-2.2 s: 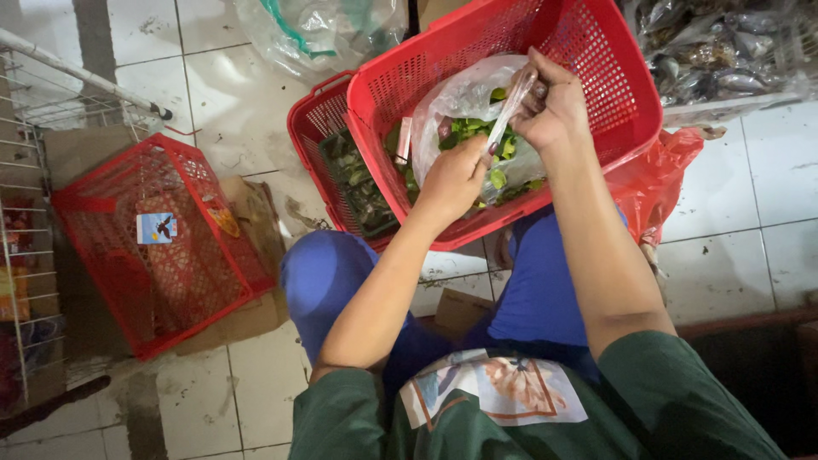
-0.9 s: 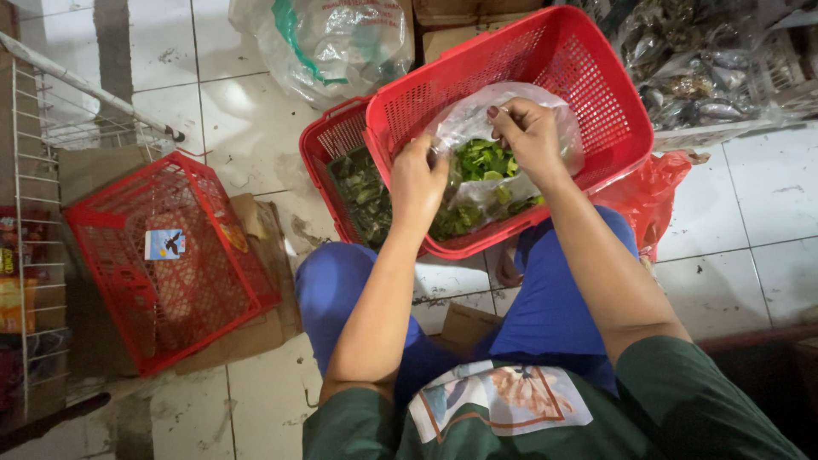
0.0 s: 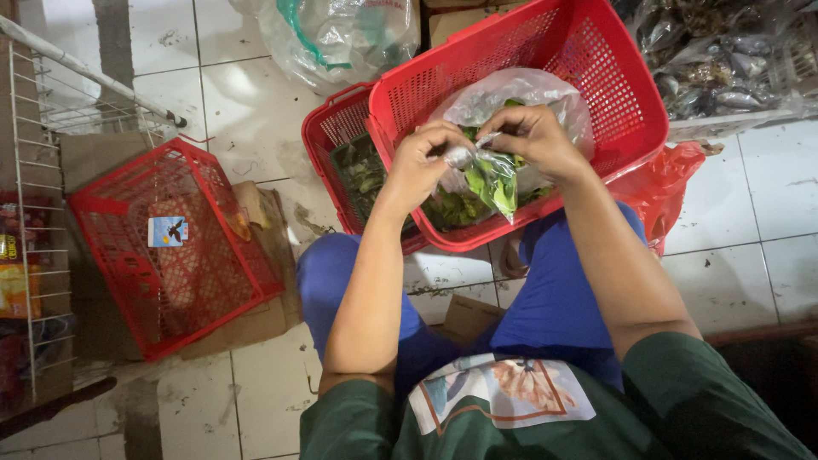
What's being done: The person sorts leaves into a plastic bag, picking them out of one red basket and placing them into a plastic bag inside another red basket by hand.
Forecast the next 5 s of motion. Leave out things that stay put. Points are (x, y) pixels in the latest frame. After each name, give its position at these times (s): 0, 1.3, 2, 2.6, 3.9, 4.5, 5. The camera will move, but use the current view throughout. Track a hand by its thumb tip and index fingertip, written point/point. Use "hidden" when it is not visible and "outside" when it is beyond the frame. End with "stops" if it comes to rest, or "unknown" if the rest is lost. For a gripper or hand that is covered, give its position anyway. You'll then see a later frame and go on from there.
small clear bag filled with leaves: (492, 176) (467, 114) (462, 140) (480, 138) (469, 148) stops
left hand: (459, 159)/(469, 150) (470, 153)/(467, 143) (453, 142)/(452, 125) (469, 147)/(472, 122) (463, 136)/(454, 136) (494, 151)/(472, 117) (491, 164)/(479, 134)
right hand: (489, 144)/(481, 134) (477, 135)/(476, 129) (471, 143)/(463, 130) (486, 126)/(491, 118) (471, 142)/(467, 127) (479, 136)/(475, 130) (478, 138)/(476, 134)

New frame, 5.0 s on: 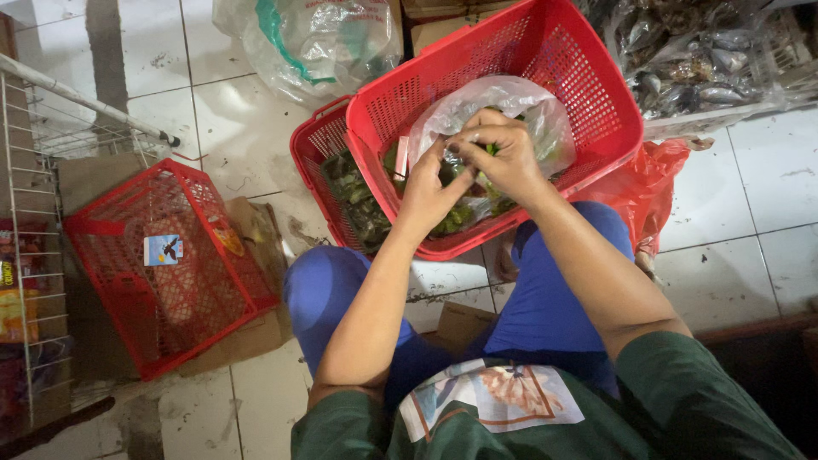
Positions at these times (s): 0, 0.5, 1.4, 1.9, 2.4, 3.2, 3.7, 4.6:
small clear bag filled with leaves: (452, 158) (465, 153) (466, 160) (469, 181) (368, 168) hidden hidden hidden
folded pack of plastic bags: (400, 158) (400, 158) (400, 158) (400, 158) (400, 158) (400, 158) (416, 150) (448, 132)
left hand: (472, 171)/(459, 142) (473, 164)/(459, 162) (478, 159)/(473, 162) (473, 165)/(471, 156) (338, 131)/(345, 126) (369, 129)/(359, 109) (384, 128)/(375, 110) (438, 141)/(437, 134)
right hand: (457, 146)/(455, 143) (477, 118)/(478, 126) (473, 130)/(476, 137) (492, 112)/(493, 120) (492, 117)/(485, 108) (440, 146)/(430, 139) (425, 147)/(419, 143) (458, 138)/(460, 135)

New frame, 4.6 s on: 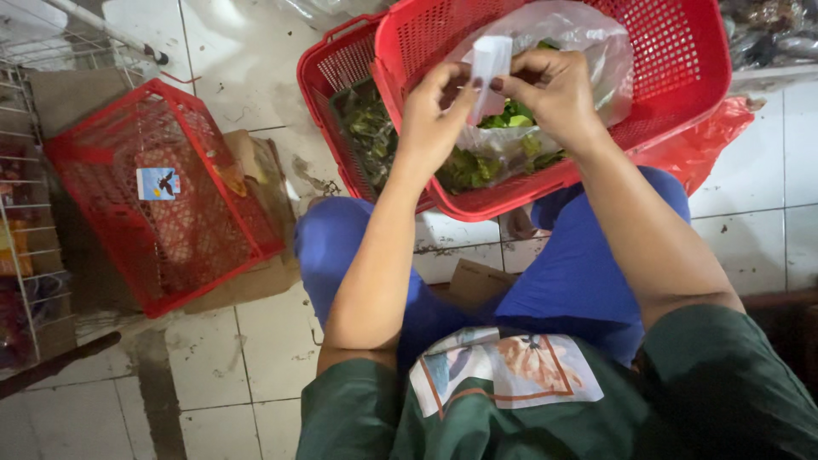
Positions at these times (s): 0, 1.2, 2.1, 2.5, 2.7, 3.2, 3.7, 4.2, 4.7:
folded pack of plastic bags: (488, 77) (478, 184) stops
small clear plastic bag: hidden (481, 52) (467, 79) (509, 49) (536, 58) (521, 63) (489, 50) (505, 49) (495, 87)
left hand: (476, 87)/(474, 77) (438, 68)/(441, 67) (470, 79)/(448, 94) (452, 88)/(429, 80) (475, 127)/(467, 109) (482, 90)/(489, 76) (433, 69)/(438, 67) (460, 78)/(463, 91) (481, 87)/(481, 86)
right hand: (498, 84)/(501, 81) (521, 53)/(515, 56) (490, 104)/(503, 38) (582, 6)/(588, 4) outside (558, 23)/(556, 15) (557, 47)/(563, 26) (557, 55)/(553, 27) (511, 62)/(511, 56)

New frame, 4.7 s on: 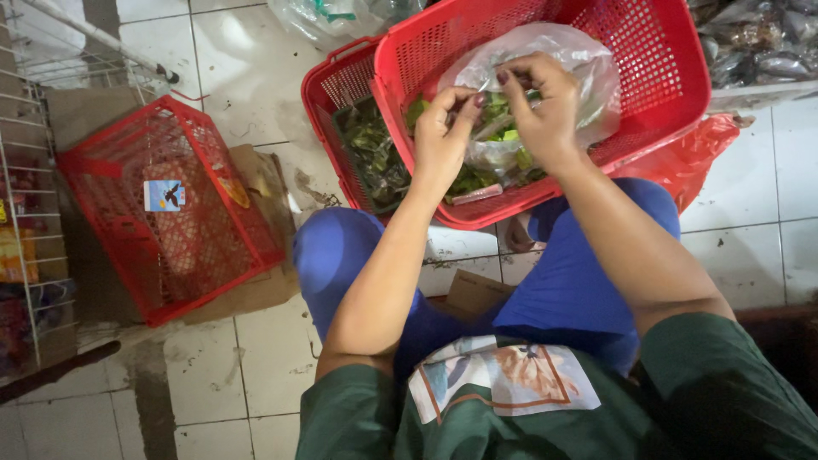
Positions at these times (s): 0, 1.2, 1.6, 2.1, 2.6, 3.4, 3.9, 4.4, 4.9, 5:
small clear plastic bag: (492, 102) (468, 136) (479, 127) (481, 123) (463, 112) (475, 96) (484, 100) (450, 91) (453, 74) (454, 75)
left hand: (479, 102)/(479, 101) (458, 114)/(460, 140) (472, 110)/(477, 140) (472, 116)/(467, 121) (466, 103)/(456, 117) (456, 99)/(452, 91) (473, 103)/(471, 104) (443, 89)/(439, 78) (441, 84)/(433, 74) (441, 84)/(433, 74)
right hand: (507, 79)/(506, 74) (474, 107)/(460, 85) (495, 91)/(489, 65) (499, 89)/(494, 70) (484, 110)/(492, 100) (495, 109)/(494, 81) (499, 100)/(505, 87) (502, 123)/(515, 89) (485, 184)/(438, 185) (488, 183)/(441, 185)

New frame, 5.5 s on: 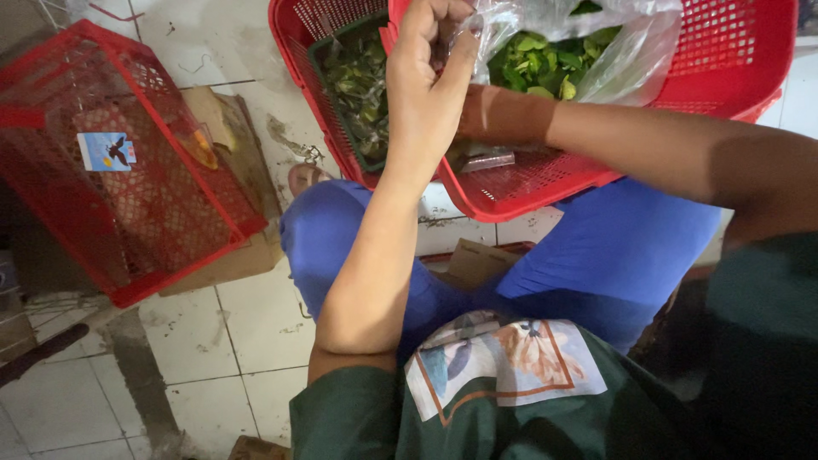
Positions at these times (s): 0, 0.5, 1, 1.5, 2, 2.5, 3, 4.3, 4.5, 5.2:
small clear plastic bag: (488, 28) (500, 32) (499, 34) (498, 35) (499, 15) (507, 45) (493, 53) (483, 53) (479, 53) (472, 39)
handful of green leaves: hidden (522, 61) (522, 60) (546, 39) outside outside (557, 24) (513, 23) (506, 19) (499, 3)
left hand: (471, 35)/(463, 18) (481, 39)/(475, 25) (483, 40)/(475, 24) (483, 36)/(476, 26) (486, 29)/(471, 2) (529, 53)/(511, 47) (501, 54)/(496, 46) (503, 47)/(501, 26) (497, 42)/(500, 19) (486, 32)/(489, 3)
right hand: (462, 139)/(445, 132) (536, 78)/(528, 60) (541, 96)/(504, 76) (563, 63)/(543, 30) (591, 26)/outside (582, 21)/outside (561, 55)/(564, 9) (560, 48)/(542, 15) (546, 47)/(532, 10) (524, 59)/outside

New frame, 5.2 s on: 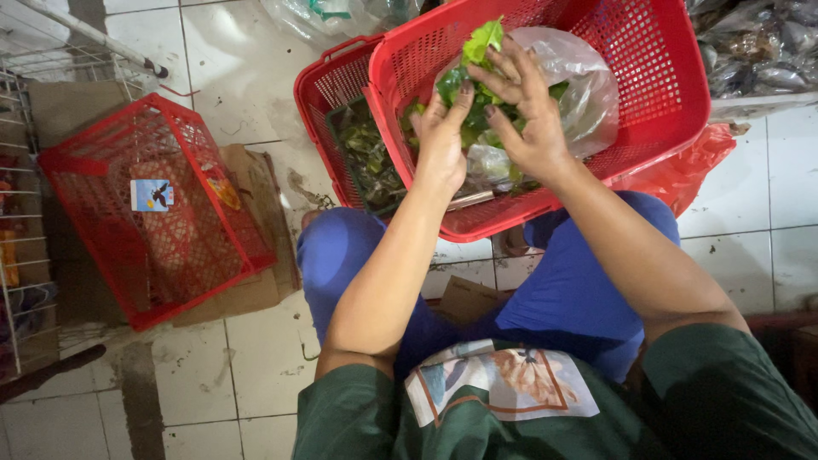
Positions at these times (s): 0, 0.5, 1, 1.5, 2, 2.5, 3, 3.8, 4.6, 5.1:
small clear plastic bag: (455, 97) (467, 101) (475, 108) (477, 111) (489, 117) (483, 113) (501, 107) (523, 95) (488, 75) (492, 87)
handful of green leaves: (470, 70) (485, 73) (498, 84) (498, 105) (499, 107) (496, 106) (529, 95) (527, 96) (494, 78) (498, 87)
left hand: (464, 91)/(467, 72) (479, 101)/(480, 83) (489, 104)/(488, 94) (486, 103)/(489, 88) (496, 109)/(496, 97) (497, 113)/(487, 96) (474, 109)/(472, 86) (511, 116)/(515, 91) (496, 123)/(489, 93) (499, 131)/(495, 122)
right hand: (491, 108)/(510, 41) (504, 96)/(552, 24) (510, 106)/(517, 75) (507, 109)/(511, 96) (521, 98)/(529, 85) (505, 111)/(501, 85) (558, 85)/(552, 63) (522, 103)/(532, 80) (520, 95)/(521, 71) (506, 102)/(516, 71)

